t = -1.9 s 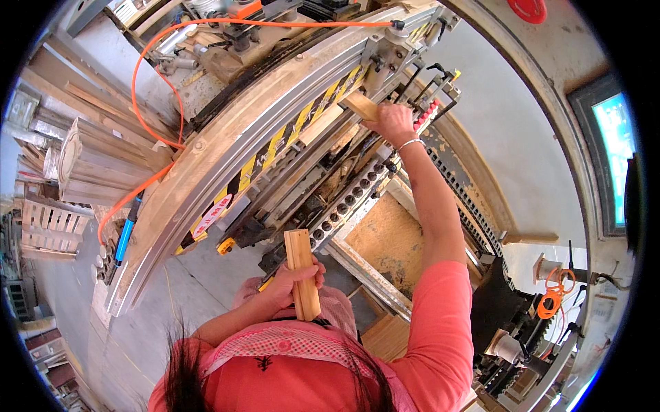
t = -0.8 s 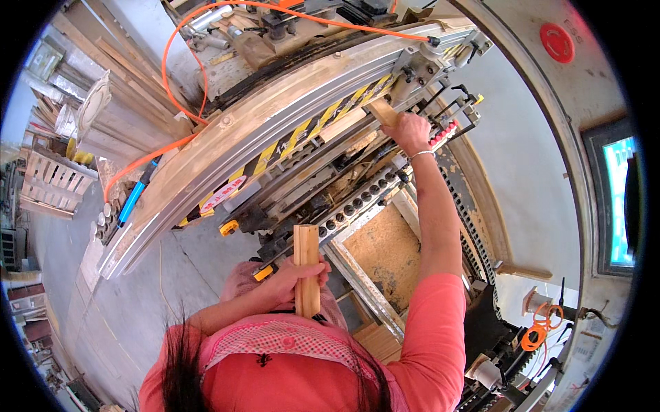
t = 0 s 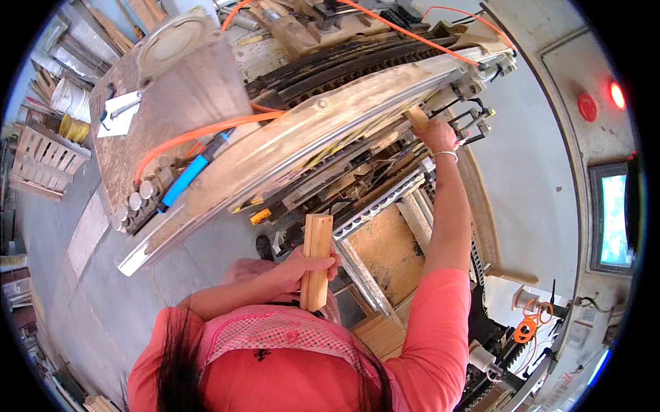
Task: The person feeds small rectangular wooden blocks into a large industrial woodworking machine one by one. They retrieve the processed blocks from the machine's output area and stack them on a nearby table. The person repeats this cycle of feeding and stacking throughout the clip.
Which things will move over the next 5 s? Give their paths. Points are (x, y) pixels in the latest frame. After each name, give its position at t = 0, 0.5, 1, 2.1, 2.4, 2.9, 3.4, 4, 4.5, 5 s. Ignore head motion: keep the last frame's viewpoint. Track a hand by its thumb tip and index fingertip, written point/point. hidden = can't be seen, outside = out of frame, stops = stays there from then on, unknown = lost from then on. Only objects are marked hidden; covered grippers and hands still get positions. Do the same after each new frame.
bunch of small wooden blocks: (317, 262) (305, 252) (328, 253) (331, 258) (329, 258) (327, 261) (328, 263) (338, 264) stops
left hand: (331, 262)/(333, 253) (296, 220)/(328, 238) (325, 233)/(346, 236) (331, 240)/(348, 245) (330, 241)/(346, 246) (327, 245)/(344, 251) (329, 246)/(345, 253) (342, 249)/(356, 255) (341, 251)/(355, 255) (341, 254)/(356, 256)
right hand: (414, 131)/(429, 131) (416, 133)/(431, 129) (415, 132)/(428, 130) (414, 131)/(425, 127) (410, 135)/(420, 129) (410, 136)/(420, 129) stops

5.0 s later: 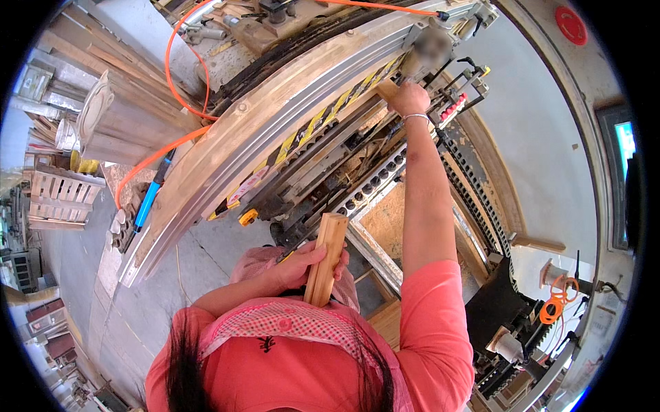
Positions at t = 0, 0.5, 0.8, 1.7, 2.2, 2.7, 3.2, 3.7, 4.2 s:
bunch of small wooden blocks: (326, 260) (309, 258) (301, 254) (295, 253) (283, 261) (294, 246) (316, 224) (314, 223) (304, 233)
small wooden block: (390, 93) (395, 94) (395, 91) (400, 93) (400, 91) (399, 93) (377, 177) (329, 219) hidden
left hand: (322, 247)/(345, 246) (305, 250)/(328, 243) (297, 243)/(320, 236) (299, 244)/(308, 230) (288, 250)/(292, 238) (294, 236)/(306, 223) (323, 212)/(327, 198) (320, 214)/(322, 200) (317, 233)/(317, 214)
right hand: (396, 106)/(402, 97) (394, 107)/(406, 96) (394, 107)/(410, 97) (401, 108)/(412, 99) (399, 105)/(412, 97) (397, 108)/(412, 97) (371, 187)/(378, 175) (318, 230)/(324, 211) (307, 246)/(326, 226)

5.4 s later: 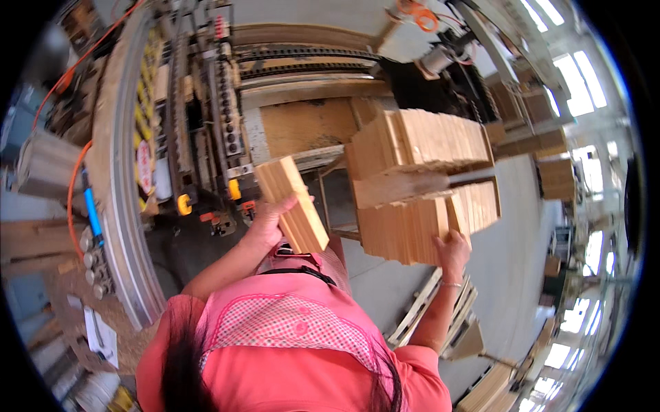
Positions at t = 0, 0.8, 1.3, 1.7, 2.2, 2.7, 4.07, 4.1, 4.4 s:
bunch of small wooden blocks: (292, 205) (236, 185) (223, 164) (225, 176) (225, 184) (222, 195) (220, 174) stops
small wooden block: (457, 219) (233, 170) (217, 112) (181, 45) (175, 57) (176, 55) (170, 54) stops
left hand: (293, 197)/(297, 185) (245, 175)/(233, 163) (222, 149)/(215, 148) (217, 163)/(217, 161) (219, 171)/(217, 170) (218, 183)/(216, 181) (220, 163)/(217, 162) stops
right hand: (436, 239)/(448, 238) (260, 190)/(255, 169) (243, 128)/(243, 118) (202, 54)/(205, 45) (195, 61)/(195, 53) (192, 63)/(196, 51) (187, 66)/(188, 56) stops

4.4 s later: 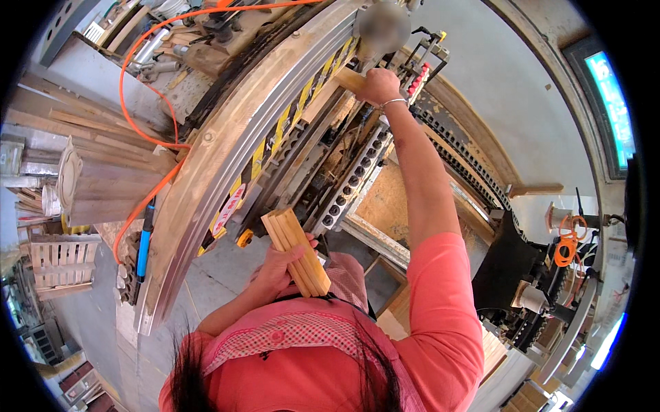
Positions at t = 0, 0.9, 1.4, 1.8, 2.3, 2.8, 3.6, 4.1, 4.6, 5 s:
bunch of small wooden blocks: (296, 253) (340, 252) (336, 253) (294, 280) (187, 328) (120, 295) (113, 248) (145, 179) (169, 171) (153, 183)
small wooden block: (354, 81) (358, 80) (357, 81) (353, 83) (341, 113) hidden hidden hidden hidden hidden
left hand: (304, 248)/(305, 234) (309, 244)/(307, 229) (319, 254)/(319, 237) (321, 258)/(319, 242) (231, 286)/(235, 273) (166, 260)/(163, 243) (171, 222)/(173, 216) (186, 160)/(188, 161) (202, 162)/(202, 167) (187, 173)/(190, 173)
right hand: (361, 97)/(371, 86) (354, 96)/(359, 85) (351, 96)/(365, 87) (359, 94)/(373, 84) (283, 235)/(279, 229) (201, 273)/(203, 267) (178, 244)/(182, 223) (270, 282)/(274, 274) (281, 292)/(285, 286) (275, 284)/(278, 279)

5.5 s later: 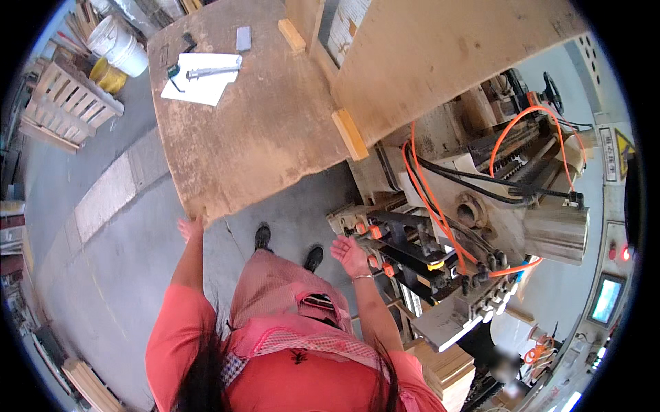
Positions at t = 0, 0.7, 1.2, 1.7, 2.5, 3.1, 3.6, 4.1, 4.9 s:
worn brown wooden table: (251, 108) (251, 110) (256, 114) (255, 118) stops
left hand: (203, 214)/(181, 216) (197, 217)/(187, 213) (195, 215)/(185, 210) (194, 218)/(184, 213) (194, 221)/(185, 216) (195, 230)/(187, 223) (196, 227)/(189, 220) (192, 227)/(191, 225) (191, 229)/(189, 226)
right hand: (351, 235)/(338, 237) (328, 165)/(318, 157) (327, 165)/(316, 155) (326, 168)/(316, 158) (327, 174)/(317, 163) (328, 188)/(318, 178) (318, 234)/(308, 232) (337, 202)/(318, 194) (333, 183)/(323, 174)

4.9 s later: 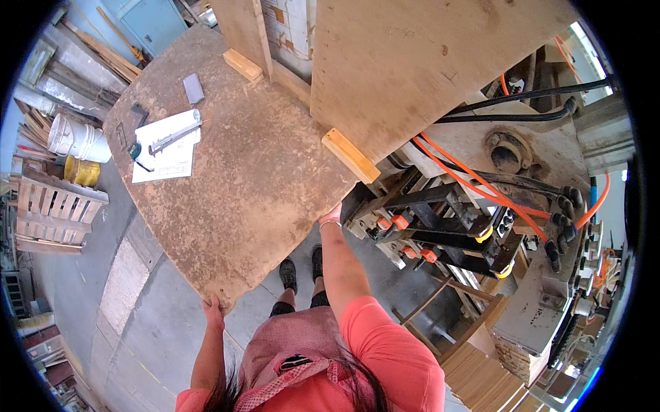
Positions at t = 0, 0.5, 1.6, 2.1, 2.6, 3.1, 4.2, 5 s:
worn brown wooden table: (229, 163) (228, 159) (225, 148) (224, 151) (223, 156) (223, 168) (296, 211) (296, 211)
left hand: (213, 294)/(211, 291) (212, 296)/(209, 292) (210, 299)/(210, 295) (208, 301)/(208, 296) (208, 301)/(208, 297) (205, 290)/(201, 289) (359, 264)/(360, 259) (450, 257)/(449, 249)
right hand: (339, 192)/(325, 186) (335, 196)/(323, 189) (337, 201)/(324, 196) (335, 206)/(322, 200) (333, 206)/(321, 201) (346, 258)/(337, 260) (495, 280)/(489, 275) (546, 190)/(545, 188)

